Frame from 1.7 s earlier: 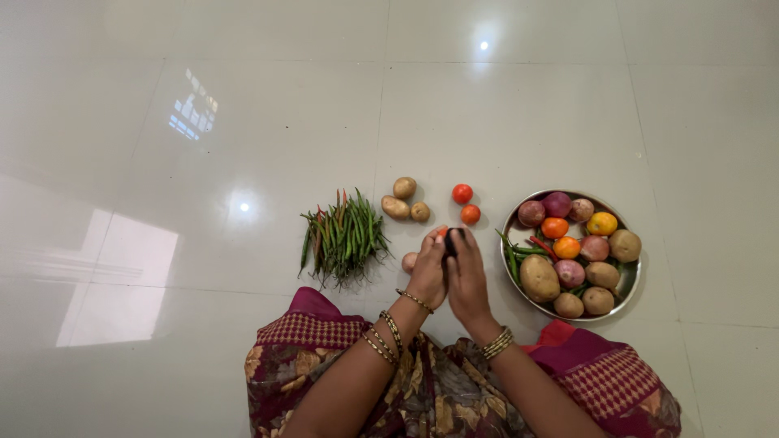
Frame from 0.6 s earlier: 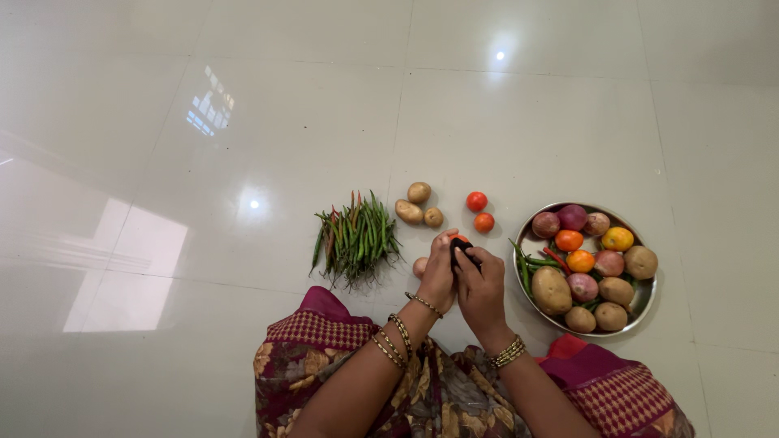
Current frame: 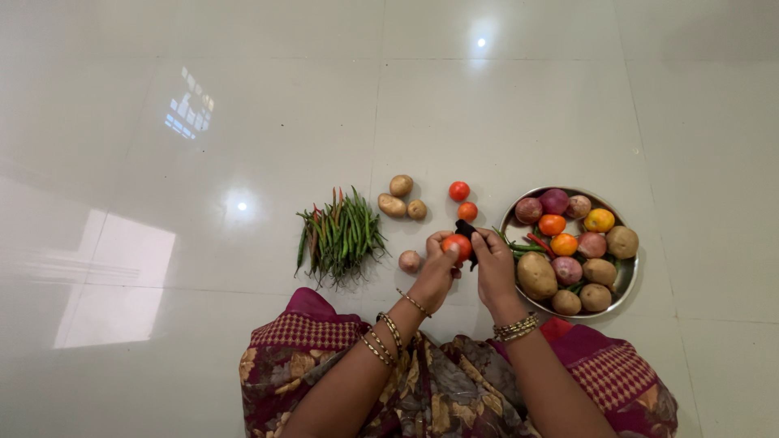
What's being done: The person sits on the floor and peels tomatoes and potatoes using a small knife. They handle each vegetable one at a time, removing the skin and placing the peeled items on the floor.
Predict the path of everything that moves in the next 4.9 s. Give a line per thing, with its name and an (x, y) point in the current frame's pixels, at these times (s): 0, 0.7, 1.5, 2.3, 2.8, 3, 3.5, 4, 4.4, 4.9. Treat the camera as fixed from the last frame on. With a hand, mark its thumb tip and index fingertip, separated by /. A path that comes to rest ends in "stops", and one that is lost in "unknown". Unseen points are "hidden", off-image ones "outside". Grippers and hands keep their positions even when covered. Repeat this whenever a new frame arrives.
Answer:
red tomato: (456, 247) (442, 239) (440, 236) (456, 248) (446, 240) (460, 253) (456, 251) (452, 250) (450, 249) (455, 255)
small black cloth: (466, 234) (458, 246) (452, 243) (468, 250) (453, 247) (466, 240) (445, 245) (461, 241) (458, 240) (460, 256)
left hand: (455, 244)/(454, 236) (436, 234)/(445, 226) (431, 228)/(442, 222) (454, 241)/(450, 233) (439, 233)/(451, 227) (458, 247)/(464, 240) (432, 238)/(446, 233) (474, 262)/(472, 255) (438, 239)/(452, 236) (453, 250)/(458, 245)
right hand: (476, 235)/(467, 232) (462, 247)/(460, 234) (447, 258)/(444, 250) (475, 238)/(468, 235) (455, 249)/(456, 241) (471, 237)/(469, 238) (443, 257)/(442, 236) (467, 239)/(456, 236) (466, 242)/(454, 234) (473, 242)/(455, 235)

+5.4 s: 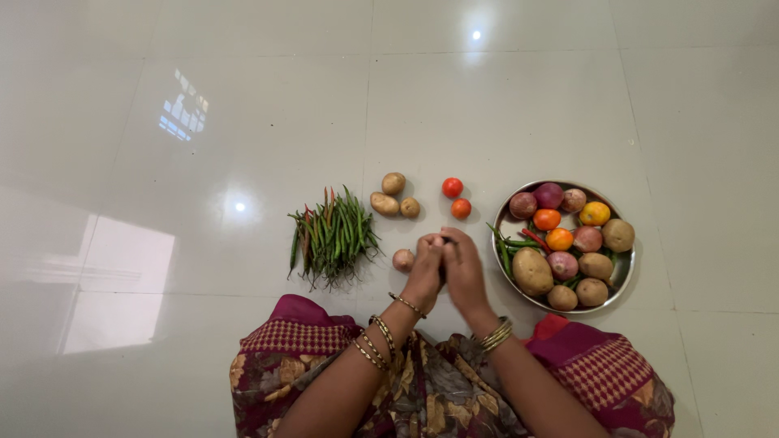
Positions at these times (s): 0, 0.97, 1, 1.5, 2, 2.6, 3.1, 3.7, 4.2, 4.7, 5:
red tomato: (448, 251) (448, 249) (454, 238) (473, 218) (490, 200) stops
small black cloth: (453, 251) (451, 246) (457, 237) (476, 189) (394, 330) (478, 277) (517, 265) (555, 254) (584, 279) (613, 304) hidden
left hand: (436, 238)/(444, 239) (437, 245)/(434, 240) (437, 246)/(431, 239) (470, 265)/(460, 240) (468, 293)/(470, 279) (454, 315)/(450, 294) (433, 314)/(429, 297) (429, 312)/(424, 296) (429, 314)/(426, 299) stops
right hand: (448, 244)/(443, 233) (445, 253)/(448, 230) (448, 247)/(453, 225) (477, 197)/(477, 182) (395, 381)/(376, 348) (465, 300)/(467, 275) (567, 269)/(567, 263) (557, 267)/(560, 250) (545, 289)/(547, 273) (610, 311)/(598, 301) (614, 341)/(608, 330)

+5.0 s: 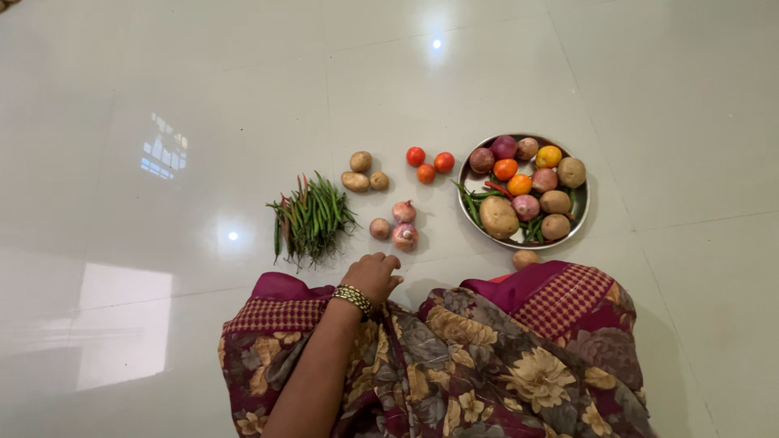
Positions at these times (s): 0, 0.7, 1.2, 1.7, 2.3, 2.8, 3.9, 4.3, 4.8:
small brown potato: (525, 259) (525, 259) hidden hidden (442, 274) (396, 230) (405, 232) (404, 229) (402, 225)
small black cloth: hidden hidden hidden (559, 209) (430, 220) (437, 216) (416, 202) (386, 205) (390, 208)
left hand: (400, 279)/(396, 267) (401, 281)/(397, 269) (439, 277)/(441, 263) (474, 294)/(484, 278) (451, 280)/(443, 262) (388, 217)/(393, 213) (405, 227)/(409, 210) (388, 220)/(387, 201) (388, 212)/(410, 211)
right hand: (585, 277)/(580, 269) (580, 286)/(578, 279) (582, 262)/(583, 256) (541, 195)/(539, 181) (427, 201)/(422, 193) (436, 196)/(434, 185) (409, 201)/(406, 198) (389, 217)/(379, 207) (396, 212)/(390, 198)

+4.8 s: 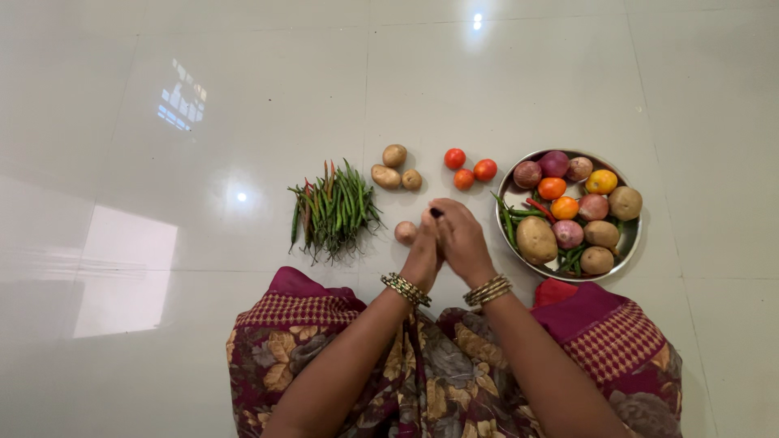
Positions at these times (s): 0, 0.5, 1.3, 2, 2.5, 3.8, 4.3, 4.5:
small brown potato: (444, 232) (444, 228) (435, 227) (436, 225) (432, 226) (429, 219) (429, 220) (437, 227)
small black cloth: (436, 213) (452, 205) (449, 218) (443, 219) (445, 220) (432, 223) (430, 228) (441, 217)
left hand: (431, 215)/(451, 217) (446, 224)/(443, 211) (424, 211)/(440, 203) (428, 211)/(439, 210) (427, 214)/(433, 207) (420, 210)/(430, 206) (415, 206)/(433, 205) (423, 208)/(439, 212)
right hand: (442, 218)/(437, 202) (461, 207)/(453, 206) (443, 215)/(445, 205) (451, 217)/(445, 205) (445, 219)/(444, 210) (439, 225)/(438, 216) (436, 230)/(431, 217) (449, 216)/(443, 206)

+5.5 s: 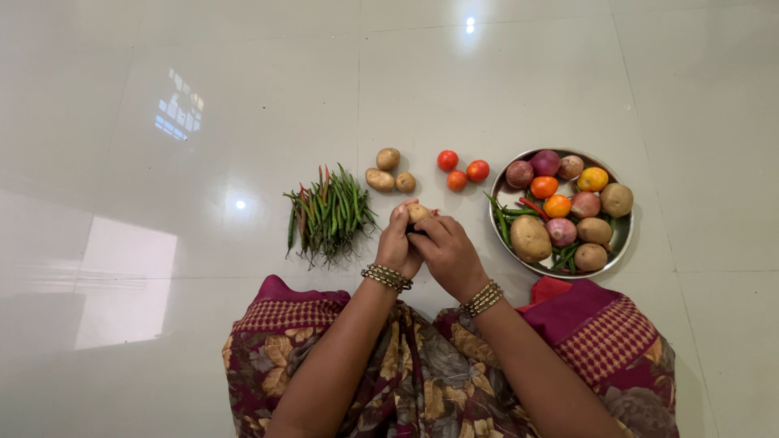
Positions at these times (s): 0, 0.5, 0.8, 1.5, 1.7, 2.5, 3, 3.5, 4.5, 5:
small brown potato: (416, 217) (431, 226) (428, 225) (414, 216) (416, 216) (419, 219) (422, 218) (422, 221) (484, 239) (483, 242)
small black cloth: (415, 230) (441, 221) (444, 226) (416, 231) (417, 230) (420, 224) (420, 228) (441, 219) (480, 259) (477, 264)
left hand: (401, 206)/(417, 200) (414, 208)/(430, 213) (421, 211)/(430, 213) (393, 205)/(419, 206) (401, 207)/(420, 206) (405, 207)/(417, 206) (405, 206)/(422, 203) (408, 210)/(418, 207) (437, 310)/(414, 318) (421, 314)/(400, 315)
right hand: (420, 244)/(412, 235) (445, 215)/(437, 210) (446, 215)/(439, 211) (418, 245)/(410, 234) (423, 238)/(417, 226) (424, 233)/(422, 224) (425, 235)/(420, 224) (432, 219)/(431, 210) (472, 237)/(479, 226) (468, 242)/(475, 232)

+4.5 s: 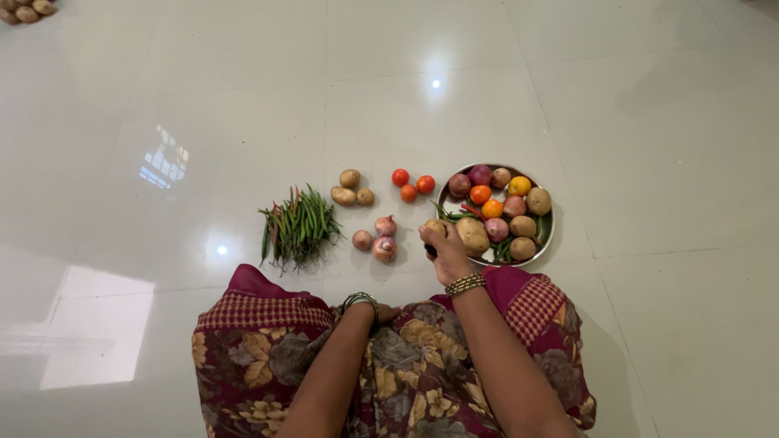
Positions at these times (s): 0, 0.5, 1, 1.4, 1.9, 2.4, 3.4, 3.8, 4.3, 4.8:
small brown potato: (433, 231) (433, 235) (430, 231) (430, 230) (415, 232) (386, 220) (384, 223) (378, 211) (391, 220) (374, 215)
small black cloth: (431, 249) (429, 254) (427, 251) (427, 251) (414, 251) (386, 207) (386, 207) (368, 219) (397, 203) (365, 215)
left hand: (404, 307)/(385, 319) (389, 311)/(372, 316) (382, 317)/(369, 318) (377, 316)/(370, 321) (379, 312)/(378, 314) (373, 206)/(378, 197) (374, 209)/(384, 201) (359, 200)/(374, 197) (391, 219)/(391, 203) (360, 208)/(371, 202)
right hand: (422, 229)/(430, 222) (419, 234)/(427, 228) (417, 231)/(425, 225) (416, 231)/(425, 225) (401, 235)/(409, 227) (375, 233)/(379, 205) (385, 210)/(383, 199) (367, 228)/(359, 218) (394, 202)/(394, 196) (373, 229)/(361, 214)

